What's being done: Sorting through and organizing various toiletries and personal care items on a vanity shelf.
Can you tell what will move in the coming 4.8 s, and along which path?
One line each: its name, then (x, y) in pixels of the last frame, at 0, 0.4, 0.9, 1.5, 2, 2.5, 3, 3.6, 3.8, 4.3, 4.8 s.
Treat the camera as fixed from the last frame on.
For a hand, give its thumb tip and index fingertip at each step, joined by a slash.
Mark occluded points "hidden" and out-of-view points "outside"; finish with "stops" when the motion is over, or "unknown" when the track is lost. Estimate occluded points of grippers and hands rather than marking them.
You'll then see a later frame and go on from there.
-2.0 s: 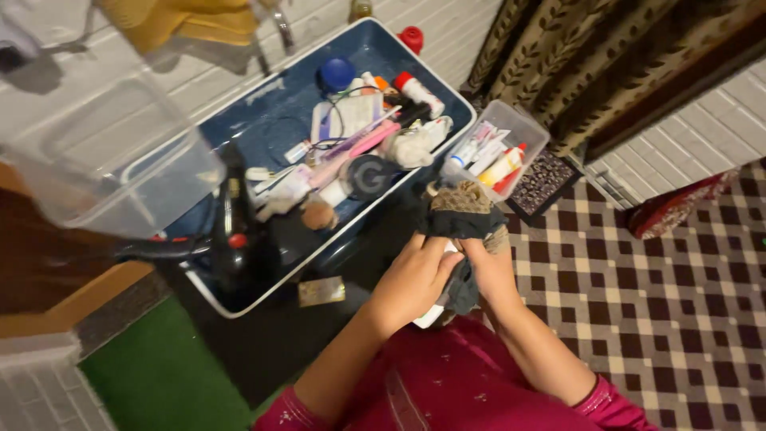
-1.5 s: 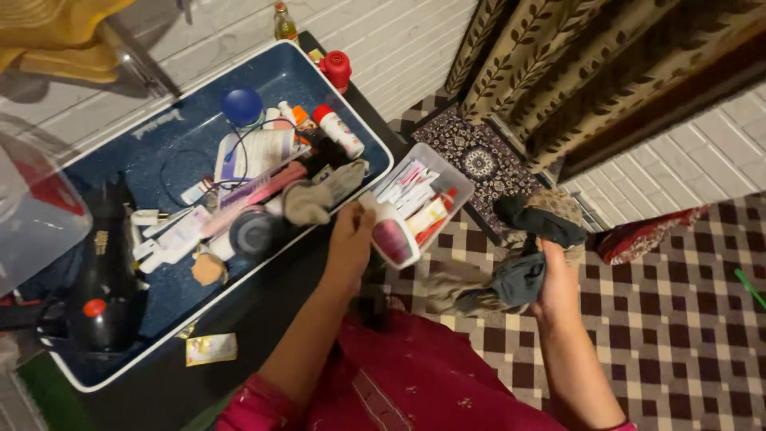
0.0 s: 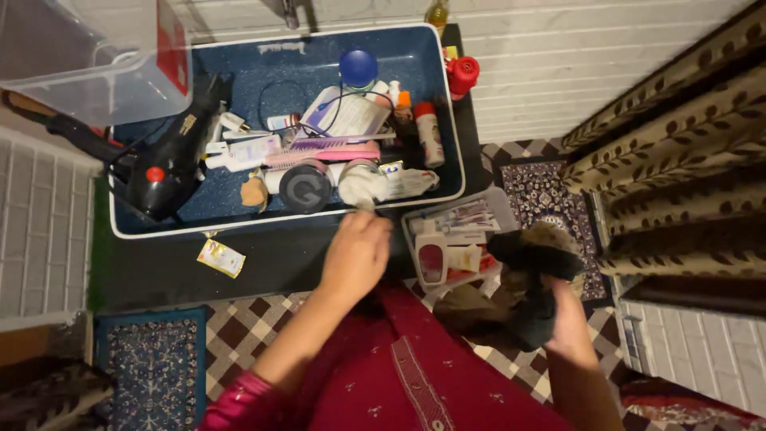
beige and dark grey cloth: (527, 281) (506, 259) (508, 263) (506, 252) (489, 246) (491, 249) (484, 248) (450, 265) (422, 265) (406, 271) (396, 277)
glass jar of cotton wool: (361, 183) (361, 183) (364, 183) (285, 232) (292, 243) stops
black hair dryer: (165, 168) (165, 168) (165, 168) (165, 168) (165, 168) (165, 168) (165, 168) (165, 168) (160, 163) (150, 167) (125, 162)
left hand: (384, 237)/(388, 225) (331, 194)/(324, 176) (351, 163)/(355, 159) (257, 231)/(257, 239) (273, 249)/(275, 258) (278, 247)/(280, 255) (195, 223)/(198, 227) (96, 142)/(61, 153) (113, 131)/(107, 140) (128, 136)/(101, 119) (130, 138)/(101, 117)
right hand: (555, 272)/(527, 264) (527, 252)/(503, 236) (526, 256)/(507, 240) (517, 245)/(496, 227) (502, 237)/(476, 226) (505, 239)/(485, 225) (512, 249)/(492, 252) (459, 266)/(455, 242) (410, 305)/(425, 264) (415, 278)/(417, 251) (404, 289)/(405, 265)

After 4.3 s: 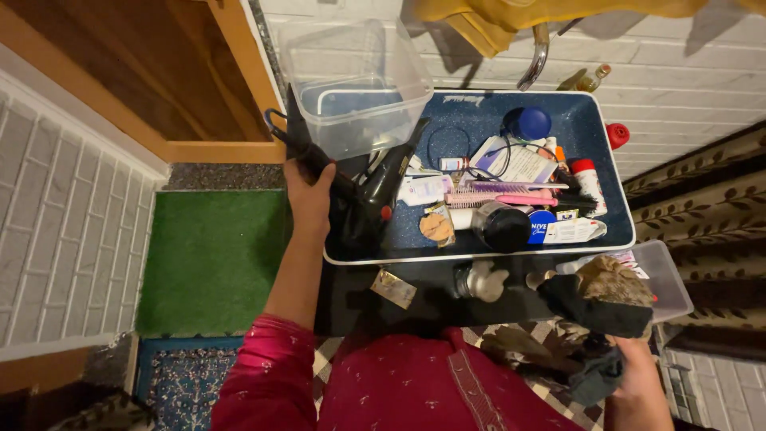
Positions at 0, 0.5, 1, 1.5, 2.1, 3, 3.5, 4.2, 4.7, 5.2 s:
beige and dark grey cloth: (595, 317) (588, 323) (576, 323) (532, 300) (455, 268) (456, 276) (429, 250) (468, 212) (602, 228) (621, 303)
black hair dryer: (369, 201) (371, 197) (392, 208) (402, 213) (388, 220) (393, 222) (381, 216) (389, 198) (393, 208) (393, 208)
flat white ointment tube: hidden hidden hidden hidden hidden hidden hidden (309, 144) (477, 205) (653, 246)
small white bottle with clear cap: hidden hidden hidden hidden hidden hidden hidden (283, 184) (434, 231) (606, 273)
left hand: (332, 168)/(307, 149) (358, 173)/(335, 151) (397, 194)/(379, 164) (426, 230)/(422, 199) (348, 169)/(355, 165) (376, 196)/(366, 180) (372, 185)/(361, 186) (304, 185)/(315, 191) (450, 248)/(458, 239) (619, 288)/(629, 279)
right hand: (615, 326)/(602, 299) (608, 336)/(593, 311) (593, 341)/(580, 318) (547, 314)/(540, 287) (450, 289)/(458, 247) (455, 296)/(463, 256) (438, 270)/(446, 227) (469, 219)/(482, 181) (671, 209)/(606, 156) (619, 339)/(637, 289)

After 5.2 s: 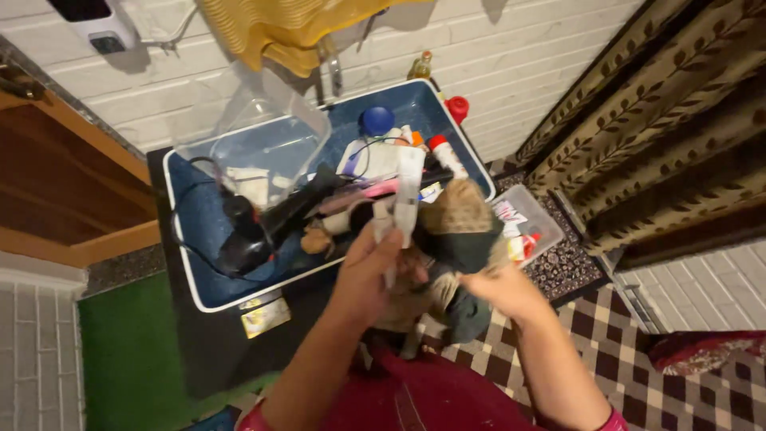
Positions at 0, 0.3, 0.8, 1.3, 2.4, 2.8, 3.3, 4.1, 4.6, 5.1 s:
beige and dark grey cloth: (455, 245) (527, 238) (544, 231) (558, 223) (593, 212) (603, 209) (582, 209) (595, 214) (593, 217) (569, 224)
flat white ointment tube: (408, 192) (504, 176) (554, 215) (568, 225) (562, 218) (563, 225) (572, 217) (576, 235) (561, 234) (548, 228)
small white bottle with clear cap: (383, 227) (478, 205) hidden hidden (528, 218) (536, 227) (544, 225) (561, 235) (534, 230) (527, 233)
left hand: (393, 236)/(407, 225) (495, 214)/(497, 199) (548, 248)/(535, 244) (559, 256)/(549, 242) (560, 228)/(554, 215) (571, 238)/(557, 230) (578, 234)/(563, 219) (587, 247)/(574, 222) (566, 243)/(553, 243) (528, 256)/(520, 210)
right hand: (461, 277)/(465, 229) (498, 271)/(515, 204) (552, 244)/(531, 223) (578, 219)/(551, 211) (595, 215)/(561, 207) (595, 215)/(578, 204) (591, 219)/(560, 214) (578, 225)/(570, 209) (589, 225)/(572, 203) (557, 272)/(545, 234)

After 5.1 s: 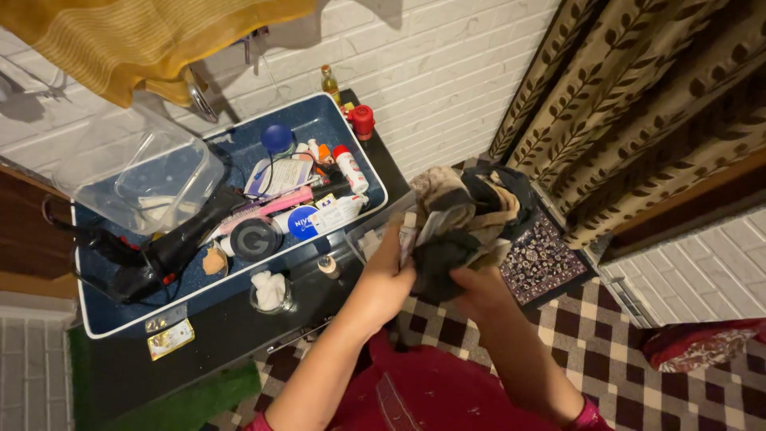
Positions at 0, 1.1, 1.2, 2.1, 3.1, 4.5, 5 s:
beige and dark grey cloth: (467, 221) (436, 299) (421, 308) (359, 350) (387, 330) (456, 218) (555, 183)
flat white ointment tube: (429, 230) (367, 339) (356, 352) (326, 377) (348, 370) (436, 226) (394, 245)
small white bottle with clear cap: (407, 237) hidden hidden (284, 404) hidden (432, 256) (413, 257)
left hand: (409, 261)/(400, 214) (375, 373)/(372, 336) (362, 380)/(348, 342) (303, 424)/(289, 393) (323, 417)/(312, 403) (433, 266)/(421, 261) (399, 286)/(386, 269)
right hand: (454, 273)/(449, 234) (411, 322)/(403, 306) (402, 332)/(394, 319) (378, 387)/(362, 349) (375, 339)/(371, 325) (445, 241)/(435, 234) (529, 181)/(517, 184)

